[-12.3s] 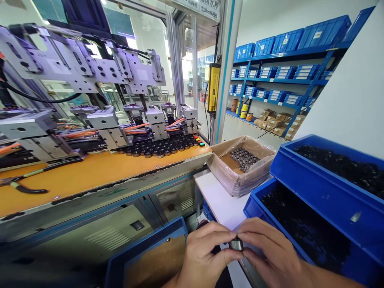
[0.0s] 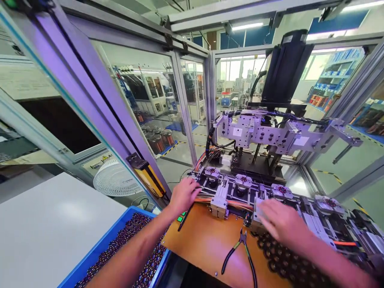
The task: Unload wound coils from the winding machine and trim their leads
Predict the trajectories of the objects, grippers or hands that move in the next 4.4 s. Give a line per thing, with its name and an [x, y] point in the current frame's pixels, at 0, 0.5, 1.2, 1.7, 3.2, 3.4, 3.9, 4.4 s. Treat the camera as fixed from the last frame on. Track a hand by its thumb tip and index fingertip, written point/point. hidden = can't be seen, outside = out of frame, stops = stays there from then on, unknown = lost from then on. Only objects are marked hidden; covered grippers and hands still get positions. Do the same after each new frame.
copper-wound stator coil: [211, 171] [211, 170] [211, 180] [218, 206] [203, 229] stops
copper-wound stator coil: [243, 180] [240, 176] [239, 178] [242, 211] [211, 231] stops
copper-wound stator coil: [281, 190] [281, 190] [281, 190] [281, 190] [281, 190] [283, 188] [288, 187] [264, 209]
copper-wound stator coil: [328, 203] [328, 203] [328, 203] [328, 203] [332, 201] [325, 200] [332, 196] [301, 224]
left hand: [200, 189]/[200, 188] [211, 175]/[213, 170] [208, 174]/[216, 179] [214, 202]/[223, 204] [275, 194]/[280, 188] [286, 196]/[287, 193] [299, 192]/[290, 191] [262, 205]/[266, 209]
right hand: [259, 217]/[253, 210] [241, 185]/[241, 182] [239, 177]/[239, 185] [246, 209]/[238, 209] [329, 201]/[327, 201] [324, 205]/[324, 203] [325, 196]/[333, 202] [308, 227]/[298, 222]

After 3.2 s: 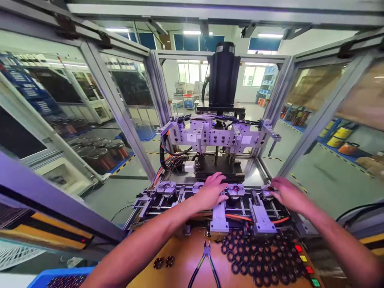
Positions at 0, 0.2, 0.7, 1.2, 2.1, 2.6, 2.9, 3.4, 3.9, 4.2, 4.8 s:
copper-wound stator coil: [236, 189] [237, 188] [239, 187] [211, 225] [189, 267] [185, 281] [150, 285] [153, 279] stops
copper-wound stator coil: [272, 190] [269, 189] [271, 186] [245, 228] [220, 264] [220, 273] [187, 276] [165, 273] stops
unwound black stator core: hidden hidden hidden hidden hidden hidden hidden hidden [240, 265] outside [171, 277]
left hand: [228, 198]/[232, 191] [239, 195]/[239, 192] [247, 190]/[241, 191] [206, 224]/[212, 225] [185, 261]/[194, 278] [179, 271]/outside [149, 287]/outside outside/[156, 261] [163, 279]/[156, 256] outside/[188, 270] outside/[168, 267]
right hand: [270, 190]/[269, 190] [268, 193]/[268, 192] [267, 187]/[272, 190] [250, 230]/[243, 226] [224, 265]/[215, 273] [224, 272]/[209, 281] [185, 285]/outside [211, 286]/[205, 280] [237, 275]/[233, 272] outside [175, 278]/[174, 283]

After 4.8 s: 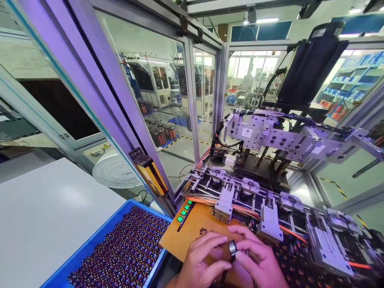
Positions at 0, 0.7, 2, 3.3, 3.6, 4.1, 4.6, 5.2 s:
unwound black stator core: [232, 249] [217, 168] stops
unwound black stator core: hidden hidden hidden [263, 276] [255, 269] [258, 187] [251, 181] [250, 181]
left hand: [228, 263]/[229, 239] [216, 251]/[209, 223] [200, 221]/[199, 206] outside/[261, 263] [257, 282]/[259, 262] [214, 252]/[211, 224] [216, 249]/[212, 223] [216, 247]/[212, 223]
right hand: [237, 251]/[233, 255] [215, 173]/[216, 172] [251, 201]/[239, 189] [270, 286]/[264, 284] [259, 282]/[251, 277] [258, 190]/[255, 192] [248, 185]/[250, 184] [254, 187]/[250, 185]

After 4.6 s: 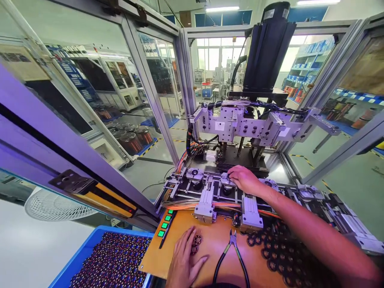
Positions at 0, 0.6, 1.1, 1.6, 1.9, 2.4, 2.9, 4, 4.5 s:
unwound black stator core: hidden hidden hidden hidden hidden [277, 263] [251, 268] [267, 182] [268, 183]
left hand: [204, 254]/[196, 229] [203, 253]/[196, 229] [201, 254]/[192, 232] [234, 200]/[231, 182] [235, 194]/[234, 180] [238, 267]/[241, 241] [255, 283]/[257, 259] unknown
right hand: [228, 180]/[229, 179] [234, 181]/[230, 180] [245, 181]/[233, 178] [291, 257]/[279, 244] outside/[296, 281] [278, 271]/[271, 269] [262, 283]/[252, 274] [268, 185]/[268, 185] [283, 192]/[266, 185]

